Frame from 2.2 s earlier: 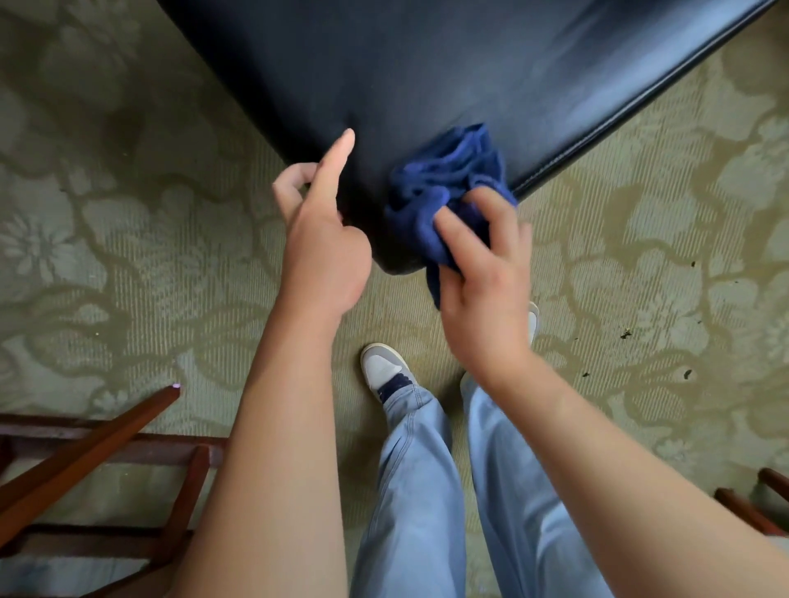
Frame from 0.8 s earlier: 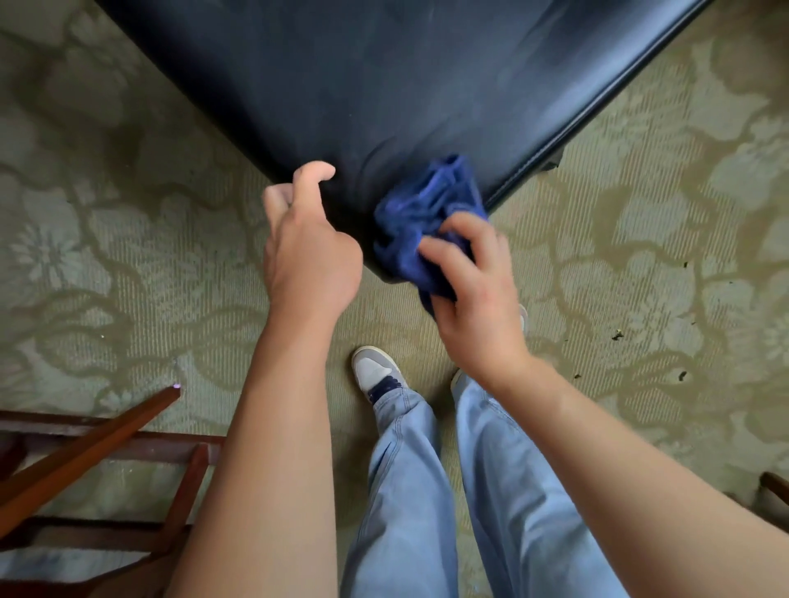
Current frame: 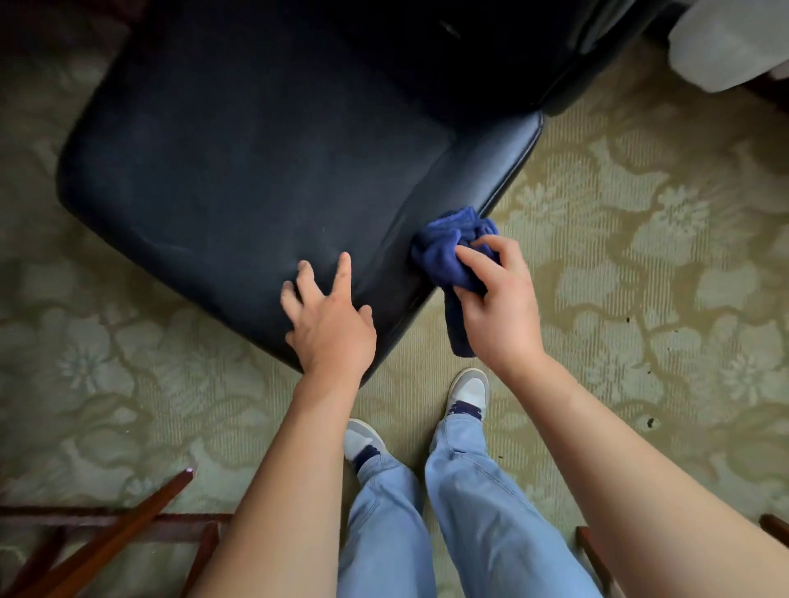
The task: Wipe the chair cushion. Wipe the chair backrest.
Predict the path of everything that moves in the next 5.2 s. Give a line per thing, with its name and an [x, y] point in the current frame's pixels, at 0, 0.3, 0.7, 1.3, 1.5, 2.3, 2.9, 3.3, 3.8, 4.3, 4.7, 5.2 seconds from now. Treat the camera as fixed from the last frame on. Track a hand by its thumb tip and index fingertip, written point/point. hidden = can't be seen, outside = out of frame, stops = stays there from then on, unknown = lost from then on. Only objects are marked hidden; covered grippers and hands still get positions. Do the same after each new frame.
blue cloth: [452, 255] [454, 197] hidden hidden hidden hidden hidden hidden hidden hidden hidden hidden
left hand: [366, 305]/[343, 254] [402, 289]/[412, 254] unknown
right hand: [462, 286]/[451, 252] [474, 242]/[446, 171] unknown

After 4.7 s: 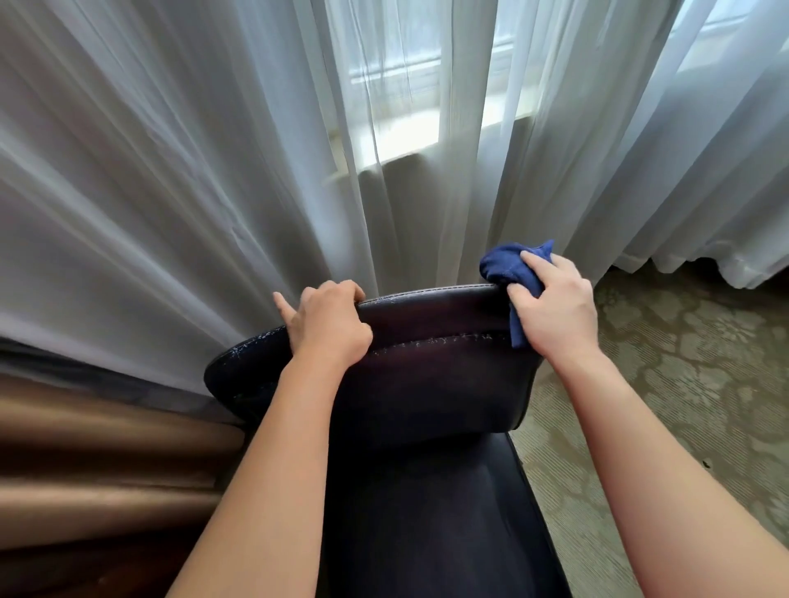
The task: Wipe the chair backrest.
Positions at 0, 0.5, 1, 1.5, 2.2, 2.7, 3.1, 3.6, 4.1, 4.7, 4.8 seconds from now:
blue cloth: [513, 271] [443, 268] [471, 261] [420, 272] [401, 275] [323, 287] [340, 282] [293, 298] [293, 303] [199, 333] [194, 333]
left hand: [358, 321]/[360, 298] [356, 316]/[355, 301] [306, 333]/[305, 312] [308, 328]/[304, 314] [257, 353]/[249, 336] [256, 349]/[247, 338] [230, 374]/[221, 355] [231, 369]/[222, 360] [225, 386]/[217, 368] [230, 381]/[205, 376] [234, 382]/[208, 377]
right hand: [516, 281]/[526, 250] [442, 296]/[445, 258] [476, 278]/[484, 246] [414, 304]/[419, 267] [407, 299]/[409, 262] [329, 327]/[320, 291] [352, 308]/[347, 268] [302, 336]/[288, 299] [302, 332]/[293, 293] [223, 371]/[194, 344] [226, 357]/[205, 323]

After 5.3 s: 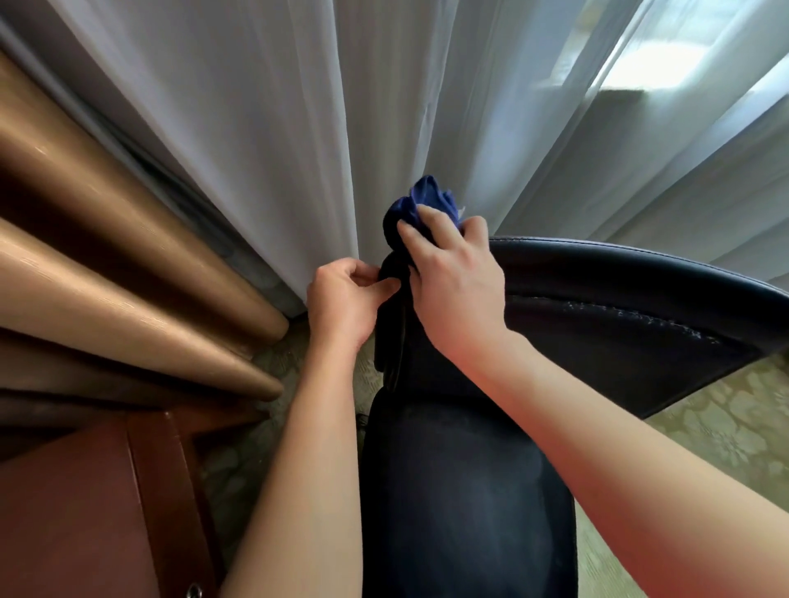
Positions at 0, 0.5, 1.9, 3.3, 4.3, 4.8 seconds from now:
blue cloth: [419, 211] [441, 203] [763, 448] [778, 382] [712, 352] [682, 335]
left hand: [399, 281]/[386, 278] [393, 288]/[393, 271] [749, 450]/[734, 424] [613, 290]/[624, 241] [581, 282]/[595, 240] [585, 279]/[593, 237]
right hand: [424, 267]/[407, 223] [456, 252]/[449, 201] outside/[787, 414] [752, 380]/outside [710, 375]/[768, 337] [677, 352]/[707, 316]

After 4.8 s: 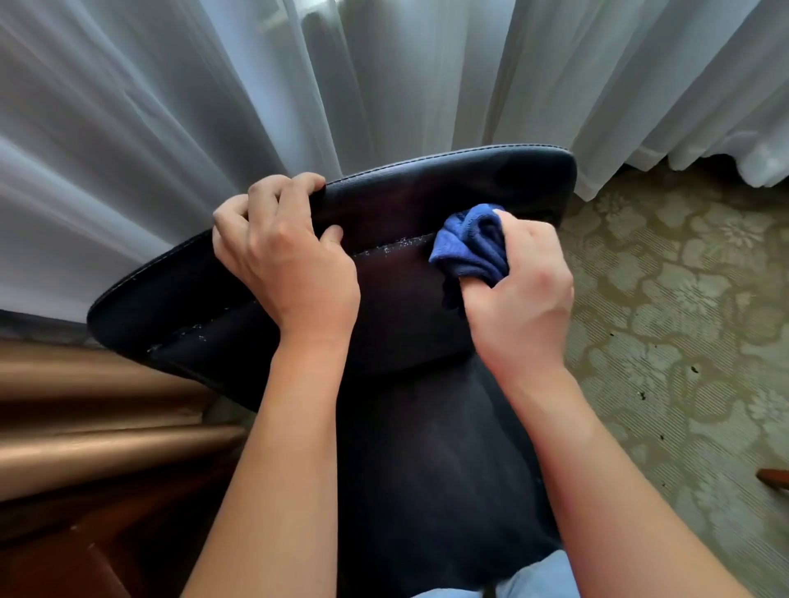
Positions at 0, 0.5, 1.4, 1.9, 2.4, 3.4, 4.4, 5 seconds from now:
blue cloth: [470, 248] [436, 268] [352, 288] [380, 275] [277, 318] [233, 344] [203, 366] [147, 373]
left hand: [339, 232]/[314, 183] [304, 250]/[282, 201] [241, 274]/[218, 230] [177, 311]/[138, 268] [173, 306]/[128, 272] [121, 335]/[95, 294] [111, 348]/[105, 309] [88, 340]/[93, 302]
right hand: [472, 269]/[485, 215] [448, 295]/[468, 223] [356, 308]/[348, 254] [380, 293]/[389, 235] [294, 344]/[275, 280] [251, 369]/[231, 304] [224, 387]/[196, 326] [165, 397]/[139, 348]

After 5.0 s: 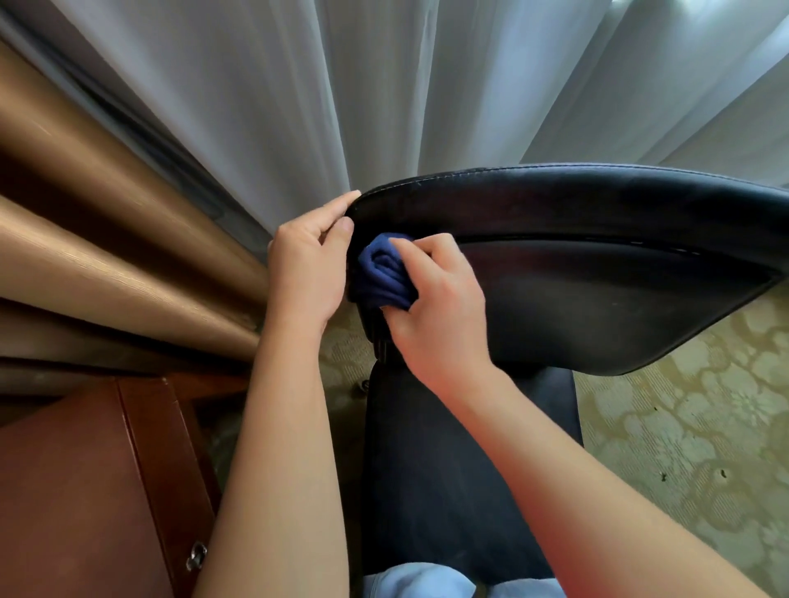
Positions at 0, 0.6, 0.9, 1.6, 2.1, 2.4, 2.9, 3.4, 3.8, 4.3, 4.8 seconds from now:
blue cloth: [383, 273] [396, 275] [363, 275] [557, 361] [746, 392] [756, 389] [785, 403] [735, 334] [712, 317] [687, 309] [679, 301]
left hand: [347, 223]/[359, 192] [328, 237]/[354, 221] [318, 235]/[345, 221] [507, 340]/[513, 328] [724, 386]/[714, 356] [727, 380]/[726, 348] [761, 398]/[765, 364] [729, 261]/[707, 238] [686, 252]/[717, 174] [693, 227]/[711, 169] [698, 224]/[715, 169]
right hand: [389, 300]/[387, 248] [408, 304]/[409, 242] [377, 297]/[367, 245] [567, 393]/[563, 311] outside outside outside [776, 305]/outside [758, 283]/[782, 265] [745, 275]/[745, 260] [734, 263]/[713, 253]

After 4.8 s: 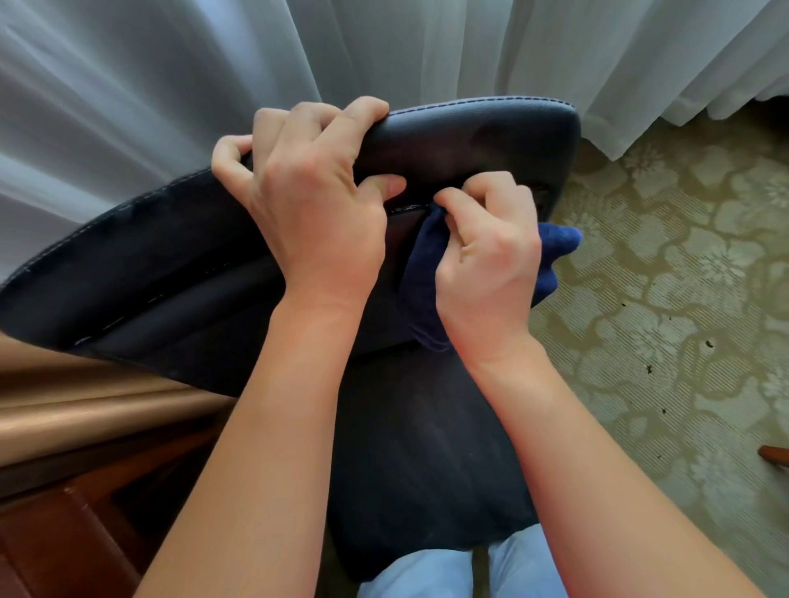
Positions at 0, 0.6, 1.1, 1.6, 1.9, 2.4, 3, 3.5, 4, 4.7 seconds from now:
blue cloth: [428, 271] [432, 274] [422, 277] [378, 294] [419, 274] [409, 281] [502, 262] [423, 293] [368, 303] [385, 295]
left hand: [400, 177]/[376, 107] [394, 189]/[368, 103] [389, 170]/[356, 108] [386, 168]/[358, 106] [388, 167]/[356, 104] [389, 169]/[358, 104] [383, 162]/[356, 101] [325, 206]/[267, 134] [310, 191]/[264, 144] [312, 183]/[269, 142]
right hand: [464, 207]/[446, 200] [482, 211]/[483, 194] [467, 213]/[450, 205] [405, 232]/[388, 222] [469, 204]/[464, 188] [427, 222]/[449, 197] [396, 230]/[386, 214] [463, 224]/[456, 203] [394, 226]/[383, 222] [414, 230]/[412, 210]

